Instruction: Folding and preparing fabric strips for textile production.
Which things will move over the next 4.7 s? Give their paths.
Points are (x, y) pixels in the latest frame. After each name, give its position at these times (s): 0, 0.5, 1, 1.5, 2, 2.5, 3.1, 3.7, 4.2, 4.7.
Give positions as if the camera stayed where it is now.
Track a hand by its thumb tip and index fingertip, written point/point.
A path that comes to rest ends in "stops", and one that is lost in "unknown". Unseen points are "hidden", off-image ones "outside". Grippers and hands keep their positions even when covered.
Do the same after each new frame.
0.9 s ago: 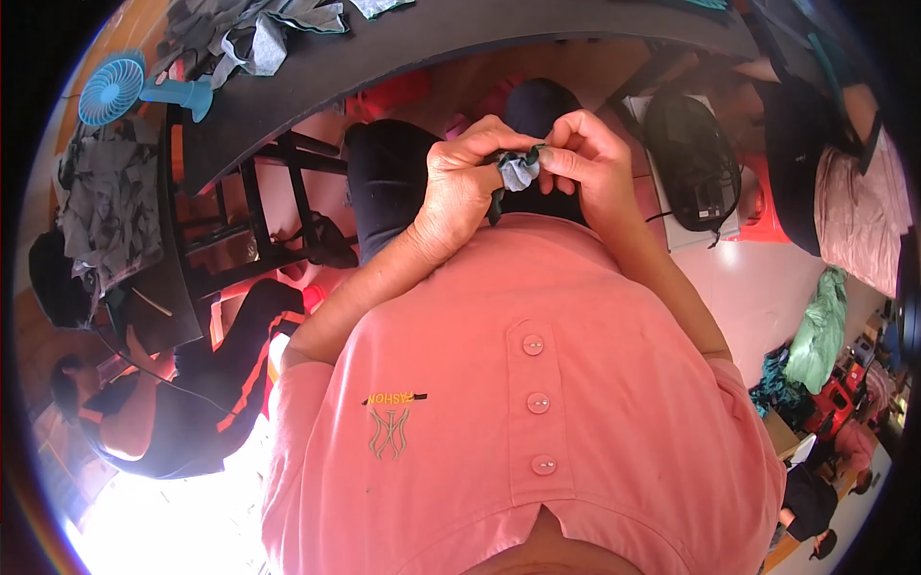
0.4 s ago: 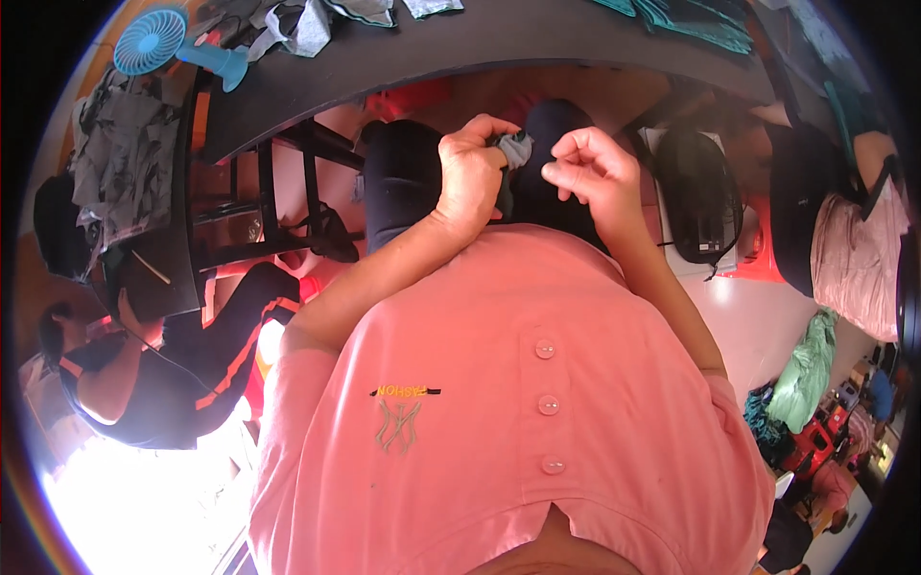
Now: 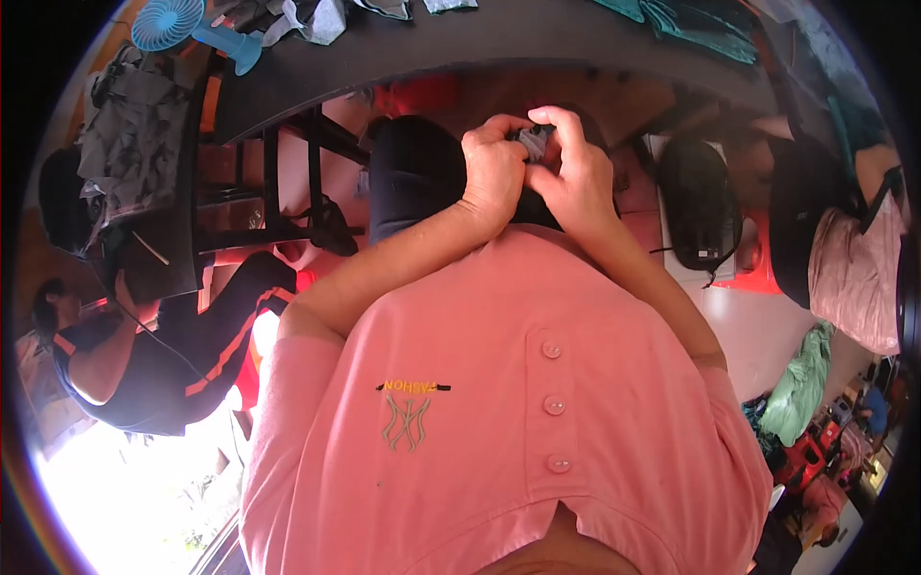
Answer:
teal fabric strip with gray backing: (534, 142) (524, 143) (545, 157) (571, 176) (562, 169) (488, 122) (509, 144) (524, 170) (532, 172) (572, 123)
left hand: (524, 151)/(536, 132) (521, 146)/(523, 130) (542, 166)/(541, 161) (561, 171)/(572, 186) (553, 160)/(564, 229) (459, 110)/(542, 185) (483, 128)/(550, 183) (486, 124)/(514, 170) (557, 222)/(552, 224) (549, 198)/(558, 169)
right hand: (533, 164)/(541, 123) (529, 166)/(540, 130) (559, 160)/(555, 139) (560, 138)/(559, 140) (491, 141)/(494, 140) (664, 450)/(623, 405) (558, 143)/(555, 128) (584, 224)/(589, 216) (523, 119)/(505, 141) (622, 87)/(611, 83)

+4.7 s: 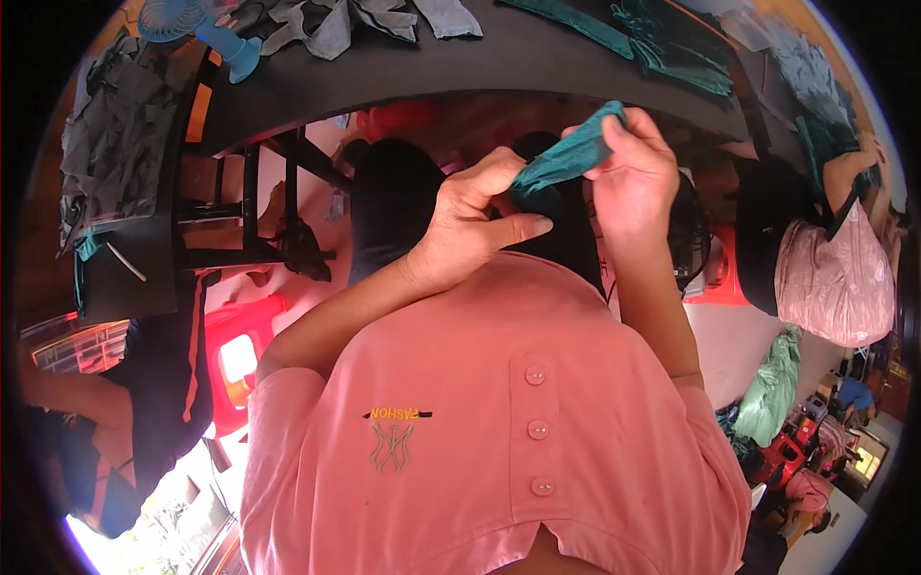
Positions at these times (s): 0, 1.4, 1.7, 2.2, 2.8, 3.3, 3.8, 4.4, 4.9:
teal fabric strip with gray backing: (566, 157) (557, 198) (540, 187) (542, 191) (558, 198) (536, 172) (543, 174) (535, 197) (538, 185)
left hand: (540, 228)/(552, 201) (521, 188)/(516, 168) (547, 209)/(539, 179) (548, 212)/(545, 177) (534, 192)/(537, 195) (519, 190)/(520, 189) (524, 193)/(524, 191) (512, 196)/(522, 200) (522, 199)/(524, 193)
right hand: (614, 123)/(604, 119) (614, 218)/(613, 222) (582, 194)/(591, 171) (555, 204)/(565, 185) (574, 200)/(573, 182) (554, 189)/(560, 184) (550, 188)/(542, 193) (552, 202)/(544, 210) (540, 205)/(541, 208)

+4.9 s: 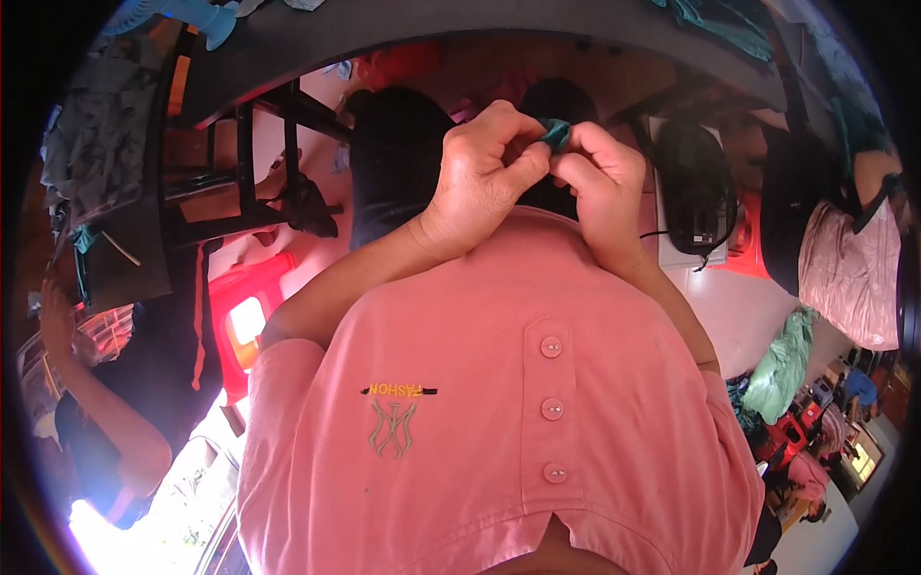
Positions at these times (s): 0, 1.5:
teal fabric strip with gray backing: (554, 135) (609, 14)
left hand: (535, 150)/(538, 144) outside
right hand: (556, 158)/(558, 160) (684, 38)/(694, 36)

